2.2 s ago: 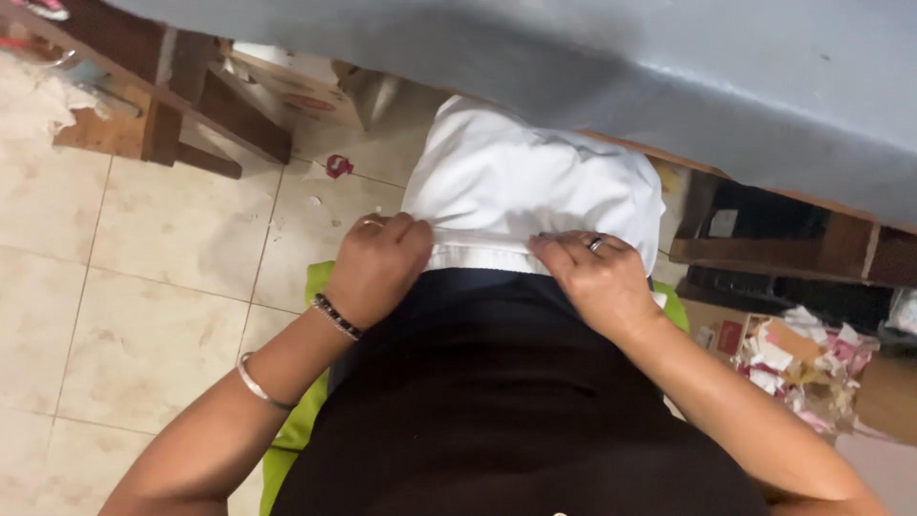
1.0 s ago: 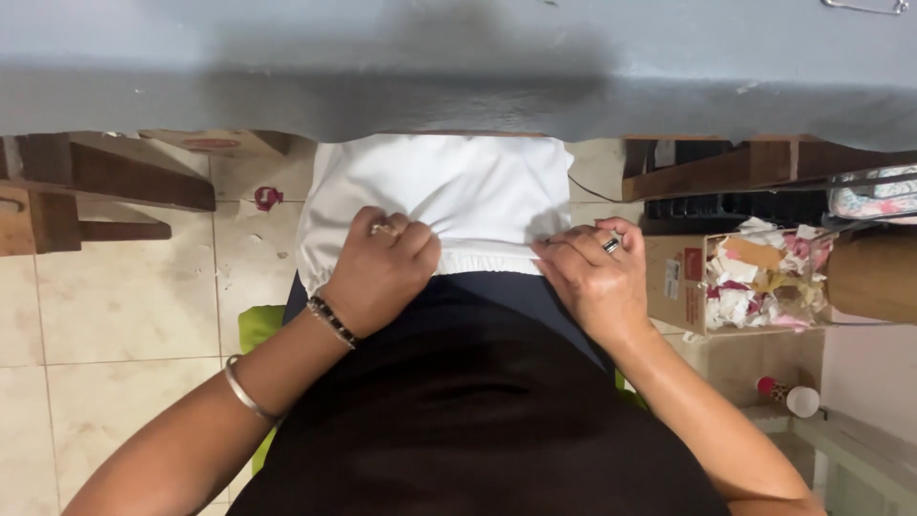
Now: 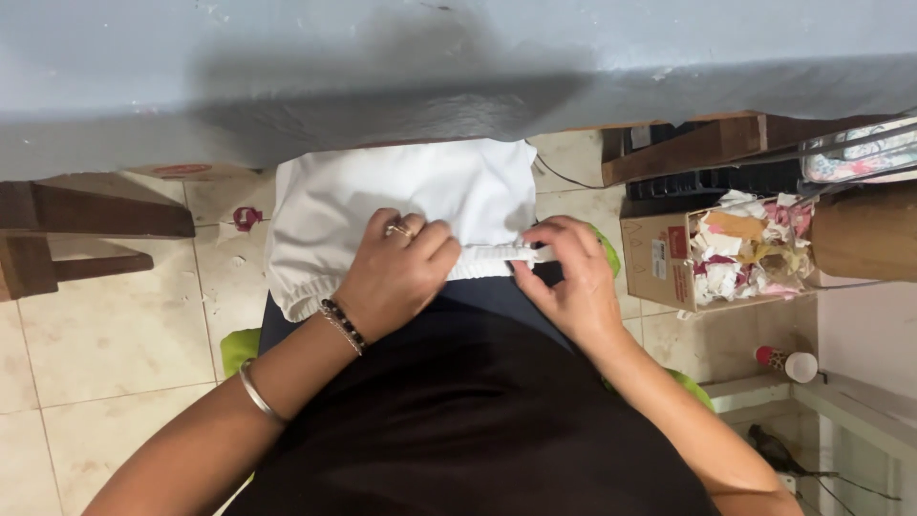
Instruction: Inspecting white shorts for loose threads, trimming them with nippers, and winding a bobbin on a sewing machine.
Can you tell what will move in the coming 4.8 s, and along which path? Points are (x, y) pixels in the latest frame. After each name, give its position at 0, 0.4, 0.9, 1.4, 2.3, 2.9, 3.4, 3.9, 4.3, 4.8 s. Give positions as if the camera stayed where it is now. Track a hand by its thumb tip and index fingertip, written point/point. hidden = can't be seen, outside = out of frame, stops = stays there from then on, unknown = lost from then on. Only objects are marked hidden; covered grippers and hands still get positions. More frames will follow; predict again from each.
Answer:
white shorts: (404, 208) (402, 219) (404, 207) (399, 208) (392, 211) (393, 211) (390, 212) (386, 213) (394, 214) (375, 210)
left hand: (452, 247)/(449, 246) (512, 244)/(504, 258) (470, 247)/(465, 259) (468, 239)/(466, 247) (407, 290)/(397, 249) (399, 281)/(380, 255) (391, 284)/(370, 257) (389, 284)/(349, 263) (265, 332)/(250, 299) (291, 329)/(318, 315)
right hand: (517, 260)/(531, 240) (521, 264)/(539, 249) (521, 263)/(533, 264) (521, 258)/(532, 252) (489, 284)/(488, 264) (491, 285)/(488, 266) (492, 286)/(488, 267) (489, 284)/(486, 268) (489, 283)/(486, 265) (488, 252)/(481, 241)

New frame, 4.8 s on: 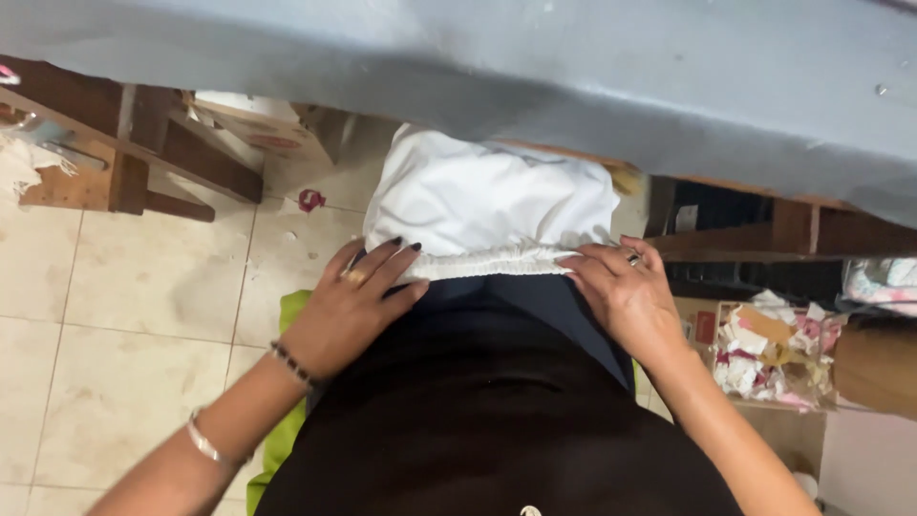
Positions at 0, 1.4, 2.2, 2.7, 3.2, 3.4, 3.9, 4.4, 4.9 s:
white shorts: (491, 208) (771, 99) (618, 328) (510, 191) (493, 216) stops

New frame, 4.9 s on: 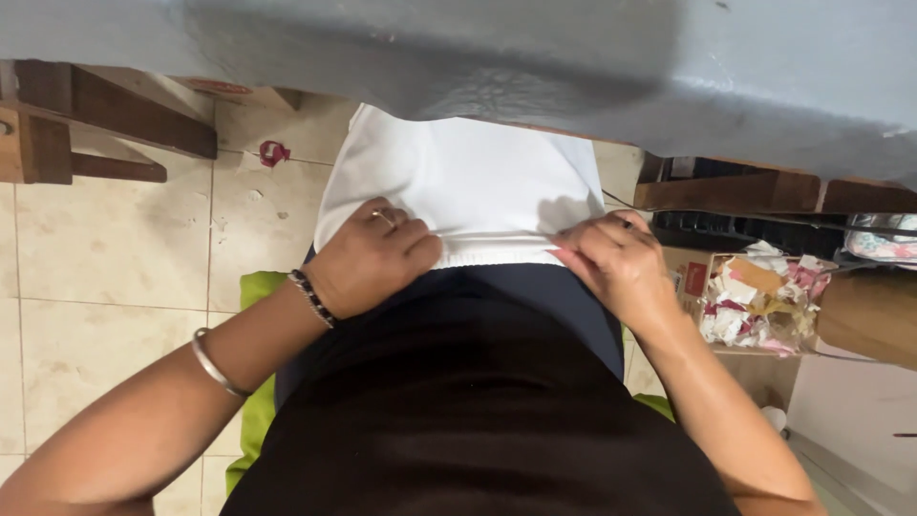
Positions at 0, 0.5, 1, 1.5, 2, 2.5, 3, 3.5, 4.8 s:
white shorts: (466, 189) (464, 185) (466, 187) (456, 191) (452, 182) (426, 182) (401, 178) (449, 190) hidden
left hand: (438, 237)/(420, 248) (451, 246)/(440, 254) (376, 251)/(379, 251) (371, 260)/(369, 258) (351, 263)/(345, 249) (335, 280)/(327, 264) (338, 281)/(315, 263) (345, 288)/(366, 272) unknown
right hand: (553, 246)/(562, 248) (559, 249)/(556, 257) (583, 246)/(590, 247) (569, 255)/(569, 251) (572, 258)/(569, 254) (376, 286)/(372, 278) (341, 280)/(339, 273) (610, 271)/(610, 251) unknown

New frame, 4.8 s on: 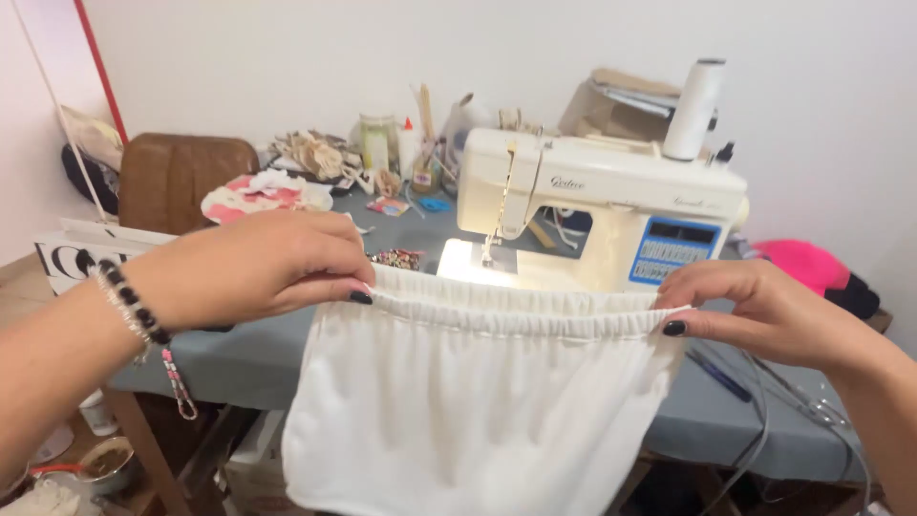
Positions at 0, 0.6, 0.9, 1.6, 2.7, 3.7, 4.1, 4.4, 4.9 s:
white shorts: (480, 394) (490, 346) (492, 330) (498, 297) (449, 462) (450, 494) stops
left hand: (360, 294)/(364, 299) (285, 232)/(286, 224) (366, 217)/(357, 215) (363, 195)/(353, 194) outside outside outside outside outside
right hand: (675, 325)/(661, 329) (736, 286)/(735, 289) (662, 250)/(657, 243) (663, 214)/(668, 210) outside outside outside outside outside

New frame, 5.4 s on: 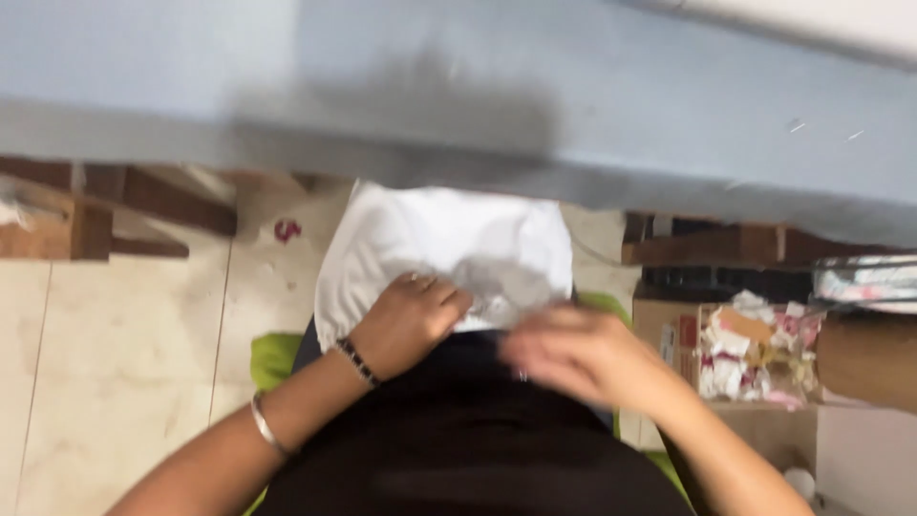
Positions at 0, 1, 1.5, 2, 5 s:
left hand: (467, 314)/(463, 304) (510, 366)/(525, 332) unknown

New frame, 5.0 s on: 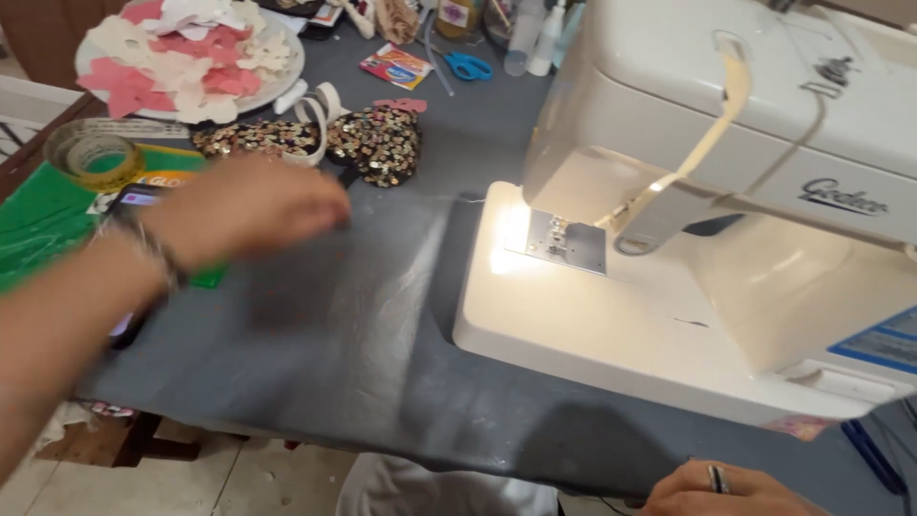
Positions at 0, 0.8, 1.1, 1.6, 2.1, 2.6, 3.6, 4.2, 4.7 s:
white L-shaped sewing machine extension table: (537, 315) (548, 311) (517, 359) (303, 253) (296, 225) stops
white hinged bobbin cover: hidden hidden (558, 271) (558, 271) (558, 271) (540, 288) (514, 281) stops
metal bobbin case: hidden hidden hidden hidden hidden (548, 256) (531, 265) hidden hidden
bobbin with yellow thread: hidden hidden hidden hidden hidden hidden (516, 261) (516, 261) (548, 315)
left hand: (330, 221)/(341, 221) (512, 277)/(492, 287) (478, 316)/(488, 290) (241, 221)/(257, 215) (501, 313)/(486, 215) (505, 303)/(523, 269) (518, 281)/(493, 280) (337, 355)/(373, 369) (480, 306)/(479, 243)

